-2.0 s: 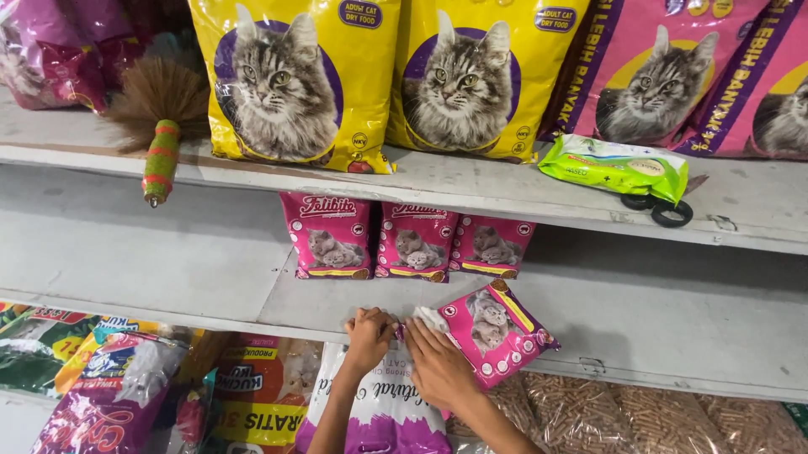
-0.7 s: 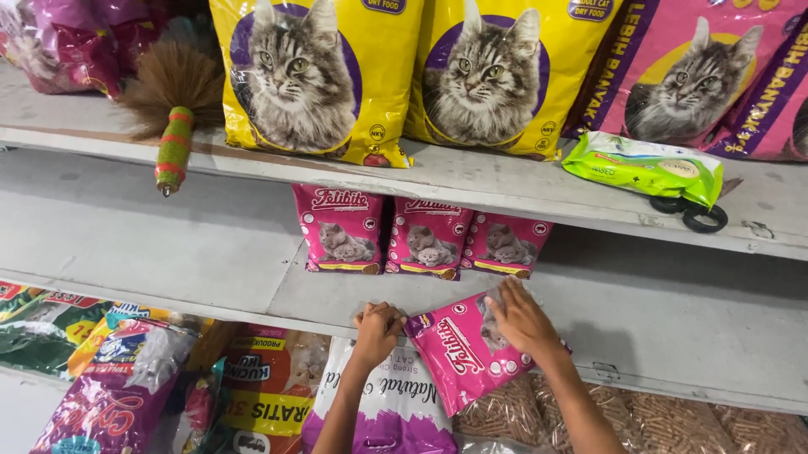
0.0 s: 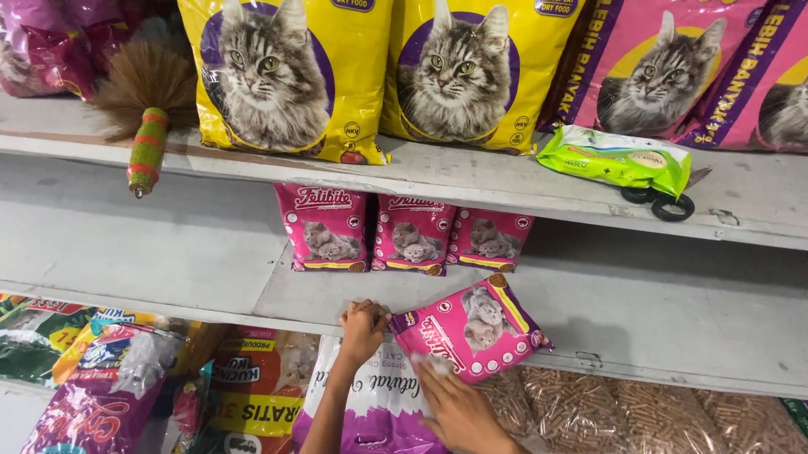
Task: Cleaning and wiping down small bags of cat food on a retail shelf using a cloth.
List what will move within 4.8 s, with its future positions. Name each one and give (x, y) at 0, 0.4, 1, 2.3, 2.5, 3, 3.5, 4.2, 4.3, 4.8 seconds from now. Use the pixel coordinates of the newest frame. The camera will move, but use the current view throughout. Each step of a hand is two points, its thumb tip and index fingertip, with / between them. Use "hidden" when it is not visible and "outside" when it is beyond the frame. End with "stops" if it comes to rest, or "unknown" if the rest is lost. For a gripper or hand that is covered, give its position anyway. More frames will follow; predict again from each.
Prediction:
small pink Felibite cat food bag: (471, 333) (471, 331) (468, 334) (469, 328) (468, 325) (461, 326) (466, 330) (529, 314) (526, 321) (516, 325)
white wiping cloth: (432, 366) (419, 350) (475, 354) (532, 314) (522, 301) (531, 322) (529, 303) (568, 306) (574, 306) (603, 308)
left hand: (389, 316)/(387, 322) (387, 316)/(388, 318) (384, 318)/(387, 316) (484, 346)/(474, 309) (484, 352)/(476, 315) (483, 355)/(475, 316) (470, 318)/(456, 287) (438, 309)/(437, 299) (435, 311)/(436, 305) (493, 364)/(474, 379)
right hand: (413, 422)/(415, 367) (404, 419)/(404, 360) (451, 421)/(463, 362) (494, 343)/(508, 310) (491, 320)/(495, 291) (505, 328)/(511, 324) (495, 299)/(510, 323) (481, 325)/(492, 319) (467, 339)/(481, 330) (597, 312)/(596, 305)

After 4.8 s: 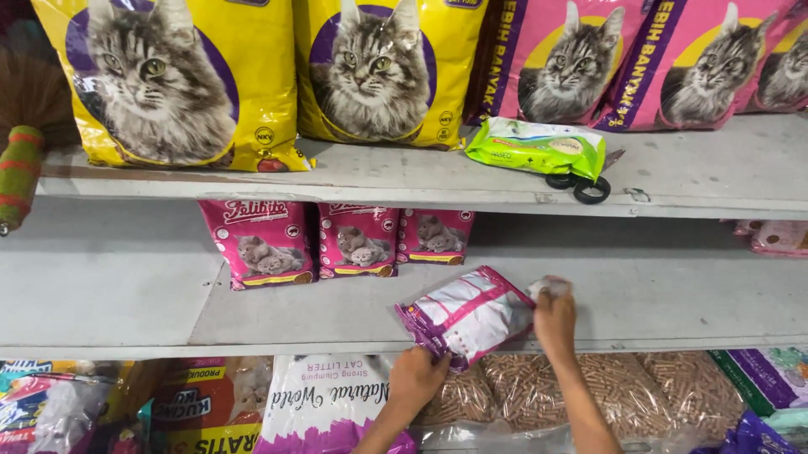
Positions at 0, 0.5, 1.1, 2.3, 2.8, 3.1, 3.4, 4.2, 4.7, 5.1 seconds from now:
small pink Felibite cat food bag: (470, 315) (472, 316) (473, 323) (470, 323) (468, 325) (463, 327) (470, 326) (470, 323) (462, 327) (462, 329)
white wiping cloth: (547, 289) (472, 327) (480, 315) (460, 352) (514, 309) (522, 306) (484, 296) (398, 309) (447, 292) (470, 273)
left hand: (451, 357)/(434, 375) (437, 363)/(432, 370) (412, 372)/(427, 369) (413, 371)/(416, 372) (415, 376)/(419, 379) (414, 356)/(412, 369) (410, 318)/(397, 339) (386, 333)/(391, 340) stops
right hand: (541, 293)/(541, 286) (461, 357)/(466, 321) (481, 344)/(466, 308) (463, 376)/(441, 364) (513, 332)/(505, 304) (526, 313)/(518, 318) (484, 310)/(477, 293) (409, 332)/(383, 317) (459, 305)/(437, 293) (471, 280)/(471, 282)

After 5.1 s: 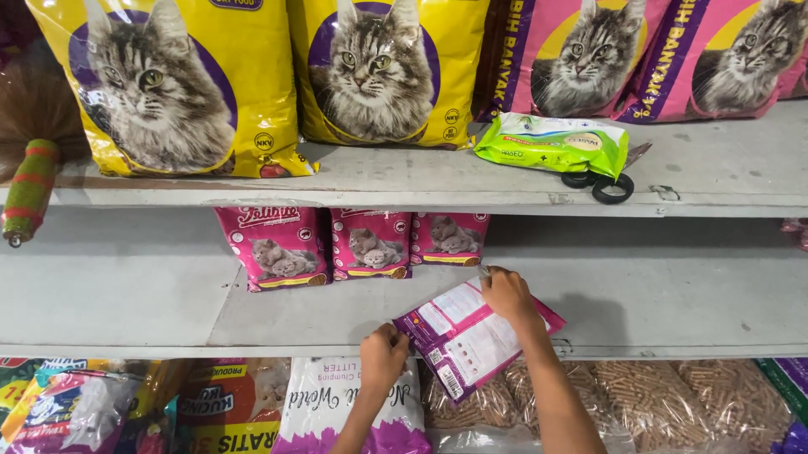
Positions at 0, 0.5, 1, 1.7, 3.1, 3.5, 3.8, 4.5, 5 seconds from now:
small pink Felibite cat food bag: (477, 332) (474, 321) (473, 325) (482, 322) (420, 299) (384, 326) (385, 346) (429, 298) (440, 299)
white wiping cloth: (486, 274) (489, 274) (497, 279) (596, 325) (477, 287) (449, 287) (479, 295) (509, 266) (512, 286)
left hand: (402, 336)/(400, 346) (494, 325)/(463, 291) (493, 329)/(465, 295) (499, 334)/(470, 294) (368, 280)/(374, 273) (329, 290)/(334, 292) (320, 296)/(323, 299) (377, 264)/(383, 267) (389, 266)/(394, 285)
right hand: (487, 280)/(487, 282) (495, 278)/(493, 275) (500, 283)/(501, 293) (594, 329)/(591, 338) (466, 282)/(464, 269) (432, 278)/(434, 271) (452, 287)/(450, 284) (486, 256)/(486, 248) (517, 290)/(538, 276)

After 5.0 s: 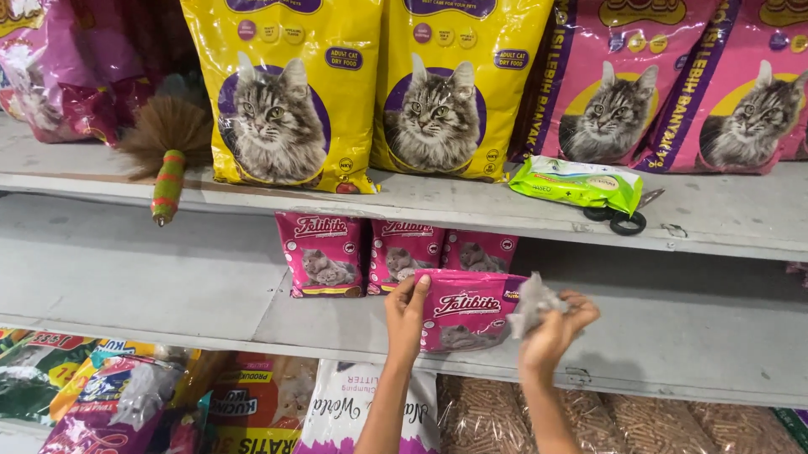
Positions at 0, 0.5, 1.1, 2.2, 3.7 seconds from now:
small pink Felibite cat food bag: (470, 311) (474, 311) (470, 303) (462, 312) (478, 275)
white wiping cloth: (535, 304) (427, 287) (448, 279) (500, 330) (516, 301)
left hand: (426, 278)/(430, 296) (417, 286)/(418, 276) (419, 282)/(417, 275) (435, 316)/(416, 269) (491, 309)/(490, 261)
right hand: (540, 308)/(560, 296) (436, 313)/(428, 299) (442, 308)/(443, 288) (476, 347)/(485, 311) (497, 309)/(512, 290)

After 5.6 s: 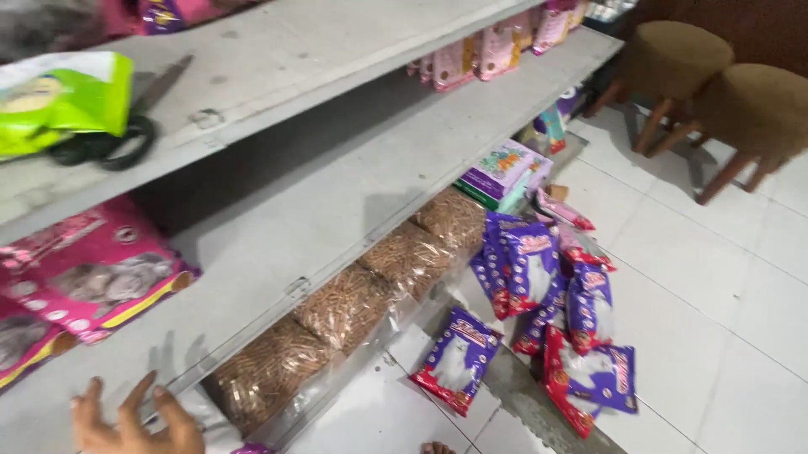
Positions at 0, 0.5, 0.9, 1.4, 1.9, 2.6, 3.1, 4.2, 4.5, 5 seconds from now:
white wiping cloth: hidden hidden hidden hidden (239, 289) (124, 332) (134, 330) (134, 355) (203, 327) (179, 366)
small pink Felibite cat food bag: hidden hidden hidden (176, 369) (175, 347) (121, 391) stops
left hand: (153, 386)/(150, 381) (183, 392)/(174, 375) (253, 370)/(263, 376) (118, 401)/(163, 363) (109, 362)/(62, 379) (89, 364)/(101, 358) (128, 373)/(98, 352) (79, 373)/(115, 352) (61, 377)/(84, 367) (124, 364)/(133, 364)

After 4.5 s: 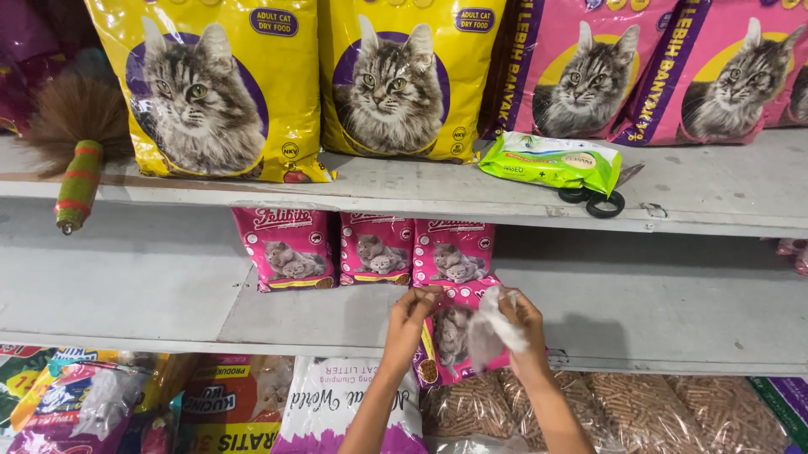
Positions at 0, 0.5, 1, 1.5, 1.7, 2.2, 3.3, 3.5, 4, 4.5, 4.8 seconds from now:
white wiping cloth: (495, 328) (474, 341) (469, 348) (467, 357) (465, 326) (454, 317) (469, 323) (537, 292) (479, 327) (493, 330) (531, 329)
left hand: (436, 298)/(441, 301) (451, 315)/(450, 319) (437, 305)/(435, 304) (438, 336)/(449, 312) (433, 324)/(430, 300) (410, 295)/(414, 276) (446, 304)/(446, 300) (426, 326)/(401, 340) (431, 367)/(427, 373) (428, 373)/(421, 370) (427, 373)/(418, 378)
right hand: (497, 301)/(492, 304) (485, 310)/(485, 306) (482, 328)/(480, 296) (495, 307)/(486, 303) (511, 296)/(506, 292) (492, 315)/(487, 299) (485, 319)/(477, 294) (542, 306)/(536, 283) (444, 362)/(458, 326) (448, 374)/(473, 330) (495, 345)/(520, 319)

